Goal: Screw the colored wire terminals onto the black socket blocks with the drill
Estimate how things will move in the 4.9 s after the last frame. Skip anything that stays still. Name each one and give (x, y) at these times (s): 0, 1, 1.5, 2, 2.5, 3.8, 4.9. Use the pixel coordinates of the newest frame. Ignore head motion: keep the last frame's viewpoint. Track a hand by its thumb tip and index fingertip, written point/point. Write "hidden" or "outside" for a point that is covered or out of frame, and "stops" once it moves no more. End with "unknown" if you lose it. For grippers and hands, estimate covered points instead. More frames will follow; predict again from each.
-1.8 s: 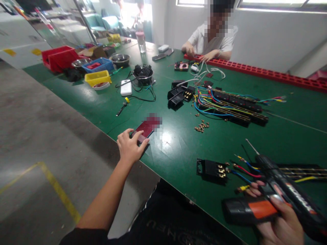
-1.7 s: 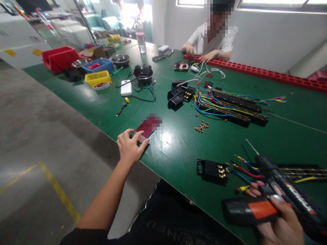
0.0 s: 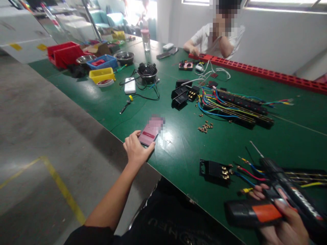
black and orange cordless drill: (290, 197) (288, 196) (289, 197) (290, 198) (292, 200) (292, 202) (310, 215)
left hand: (151, 142)/(139, 132) (152, 142)/(140, 133) (152, 142)/(140, 132) (149, 140)/(139, 130) (148, 139)/(137, 128) (148, 138)/(138, 128) (204, 180)/(202, 150)
right hand: (271, 199)/(264, 186) (272, 199)/(265, 187) (272, 199)/(264, 186) (271, 200)/(265, 186) (272, 201)/(265, 187) (273, 202)/(265, 186) (289, 214)/(275, 195)

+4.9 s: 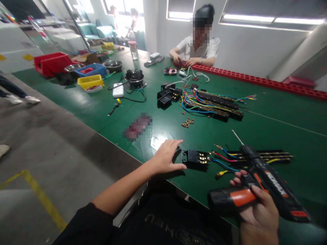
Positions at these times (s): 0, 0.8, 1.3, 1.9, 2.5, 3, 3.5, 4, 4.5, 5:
black and orange cordless drill: (263, 181) (284, 207) (286, 197) (274, 167) (273, 167) (275, 166) (274, 170) (264, 166) (256, 163) (255, 163)
black socket block with brass terminals: (195, 158) (197, 151) (196, 152) (203, 154) stops
black strip with brass rails and colored wires: (261, 157) (261, 157) (261, 157) (261, 157) (261, 157) (261, 157) (261, 157) (250, 158) (247, 155) (258, 156)
left hand: (185, 167)/(182, 142) (190, 157)/(194, 141) (189, 156)/(192, 138) (203, 152)/(201, 139) (216, 155)/(219, 151) (220, 147)/(217, 142) (223, 167)/(215, 169) (216, 158)/(211, 156) (211, 158)/(210, 158) (202, 151)/(201, 149)
right hand: (249, 182)/(242, 172) (280, 213)/(263, 195) (287, 205)/(265, 186) (279, 172)/(265, 160) (275, 172)/(260, 160) (275, 171)/(261, 160) (274, 175)/(261, 163) (258, 170)/(248, 160) (249, 167)/(243, 159) (248, 167)/(241, 159)

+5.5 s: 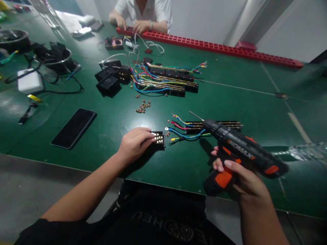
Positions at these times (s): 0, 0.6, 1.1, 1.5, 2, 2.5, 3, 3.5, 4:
black and orange cordless drill: (235, 151) (249, 156) (239, 145) (242, 147) (242, 150) (241, 151) (240, 151) (243, 149) (276, 152)
black strip with brass rails and colored wires: (198, 127) (198, 127) (198, 127) (198, 127) (198, 127) (198, 127) (198, 127) (208, 130) (220, 129)
left hand: (153, 138)/(153, 138) (153, 124)/(157, 126) (170, 132)/(163, 131) (163, 128)/(159, 127) (166, 133)/(161, 131) (154, 146)/(148, 133) (175, 141)/(169, 137) (175, 143)/(171, 143) (200, 141)/(197, 127)
right hand: (224, 160)/(217, 149) (227, 164)/(226, 152) (219, 154)/(216, 142) (222, 157)/(217, 144) (221, 158)/(214, 146) (222, 160)/(215, 147) (222, 160)/(216, 146) (225, 156)/(220, 145) (253, 157)/(246, 147)

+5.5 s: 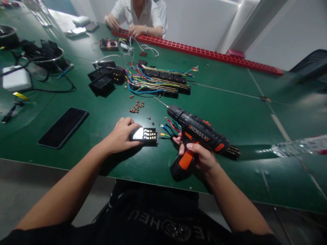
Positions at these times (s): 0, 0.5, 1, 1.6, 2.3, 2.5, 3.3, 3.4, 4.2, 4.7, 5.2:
black and orange cordless drill: (195, 137) (214, 146) (200, 140) (186, 134) (188, 134) (189, 133) (219, 128) (217, 128) (211, 132) (205, 135) (205, 138)
black socket block with brass terminals: (146, 135) (148, 134) hidden hidden (148, 136) (148, 137) (150, 136) (150, 136) (150, 136) (153, 137) (154, 138)
black strip with brass rails and colored wires: (185, 135) (192, 136) (186, 133) (198, 141) (199, 139) (199, 139) (187, 128) stops
left hand: (142, 141)/(142, 130) (155, 137)/(155, 129) (163, 138)/(160, 139) (161, 135)/(162, 132) (150, 140)/(147, 131) (149, 141)/(146, 127) (147, 125)/(145, 130) (148, 125)/(146, 129) (143, 131)/(144, 130) (154, 137)/(154, 139) (155, 138)/(154, 140)
right hand: (187, 143)/(178, 137) (207, 153)/(201, 142) (193, 146)/(187, 138) (183, 141)/(173, 136) (184, 141)/(175, 135) (184, 142)/(175, 134) (208, 137)/(200, 127) (207, 136)/(200, 127) (201, 140)/(195, 131) (197, 143)/(189, 134) (195, 147)/(190, 153)

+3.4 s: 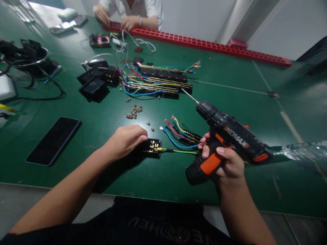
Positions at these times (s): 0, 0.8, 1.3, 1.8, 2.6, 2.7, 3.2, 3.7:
black and orange cordless drill: (227, 138) (219, 142) (213, 146) (213, 149) (239, 170) (239, 172) (235, 171) (237, 170)
left hand: (147, 135)/(145, 139) (142, 142)/(143, 141) (154, 148)/(155, 149) (156, 148)/(155, 150) (157, 148)/(153, 144) stops
right hand: (216, 148)/(206, 136) (209, 152)/(201, 140) (204, 156)/(194, 144) (201, 160)/(196, 166) (230, 185)/(221, 176) (230, 188)/(222, 179) (226, 187)/(217, 173) (233, 192)/(225, 187)

